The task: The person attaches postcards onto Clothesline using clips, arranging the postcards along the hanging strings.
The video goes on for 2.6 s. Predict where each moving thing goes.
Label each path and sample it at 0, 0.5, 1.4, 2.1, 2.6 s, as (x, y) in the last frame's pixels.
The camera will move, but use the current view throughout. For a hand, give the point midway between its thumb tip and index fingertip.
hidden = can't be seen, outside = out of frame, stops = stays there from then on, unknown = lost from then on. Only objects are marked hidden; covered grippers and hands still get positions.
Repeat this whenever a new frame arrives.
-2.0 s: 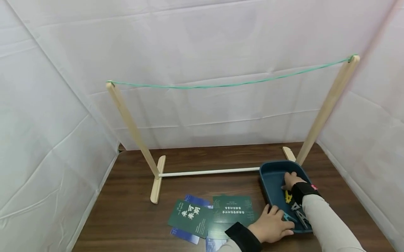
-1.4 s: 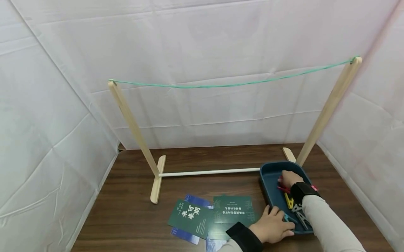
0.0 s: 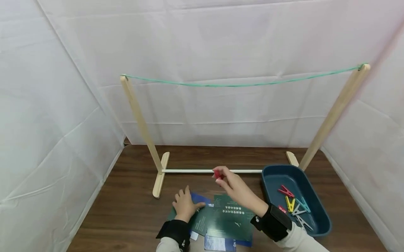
green postcard with large characters 未来可期: (194, 218) (184, 212) (186, 203) (185, 188) (196, 177)
red clothespin: (218, 174) (214, 185) stops
left hand: (199, 192) (192, 194) (186, 183) (182, 176) (185, 172)
right hand: (216, 174) (212, 185) stops

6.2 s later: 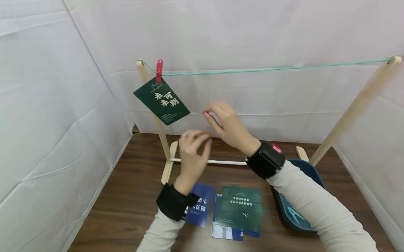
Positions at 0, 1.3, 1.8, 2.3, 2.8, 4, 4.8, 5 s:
dark blue postcard with white lettering: (199, 205) (199, 205) (199, 205) (199, 205) (201, 210) (199, 204) (193, 143) (193, 122)
red clothespin: hidden hidden hidden hidden (267, 160) (237, 172) (219, 109) (213, 84)
left hand: (213, 137) (319, 230) (319, 247) (253, 223) (207, 198) (197, 195) (187, 147) (189, 131)
right hand: (207, 115) (300, 184) (293, 184) unknown

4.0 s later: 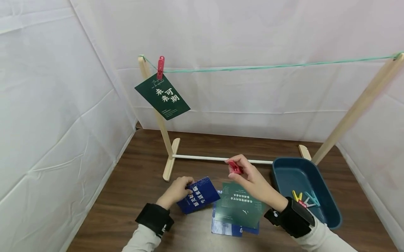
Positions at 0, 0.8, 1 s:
dark blue postcard with white lettering: (198, 195) (195, 140) (195, 120)
red clothespin: (235, 167) (219, 108) (214, 83)
left hand: (195, 187) (187, 143) (189, 127)
right hand: (228, 167) (216, 111) (212, 86)

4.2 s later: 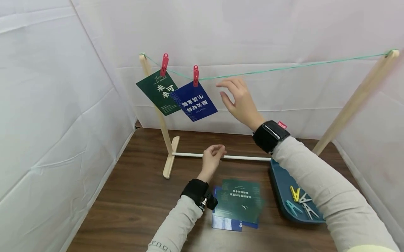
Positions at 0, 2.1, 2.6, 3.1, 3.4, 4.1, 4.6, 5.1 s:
green postcard with two lines of small text: (241, 197) (241, 197) (241, 197) (241, 197) (241, 197) (246, 189) (246, 190) (239, 183)
turquoise clothespin: hidden hidden hidden hidden (271, 152) (241, 159) hidden hidden

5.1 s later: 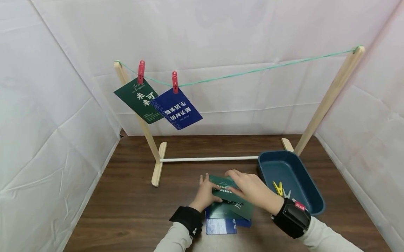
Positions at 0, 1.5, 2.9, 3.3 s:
green postcard with two lines of small text: (227, 191) (210, 174) (210, 110) hidden
left hand: (223, 191) (200, 159) (196, 112) unknown
right hand: (227, 181) (219, 190) (216, 69) unknown

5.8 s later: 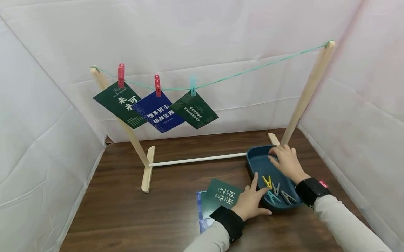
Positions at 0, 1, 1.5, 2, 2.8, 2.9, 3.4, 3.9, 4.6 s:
green postcard with large characters 心之所向: (225, 197) (225, 197) (225, 197) (225, 197) (225, 197) (225, 197) (226, 196) (221, 194) (220, 165)
grey clothespin: (276, 189) (276, 190) hidden hidden hidden (252, 148) (238, 141) (222, 149) (226, 143)
left hand: (270, 195) (272, 197) (272, 198) (272, 199) (247, 186) (238, 185) (213, 185) (210, 187) (209, 164)
right hand: (267, 154) (271, 181) unknown

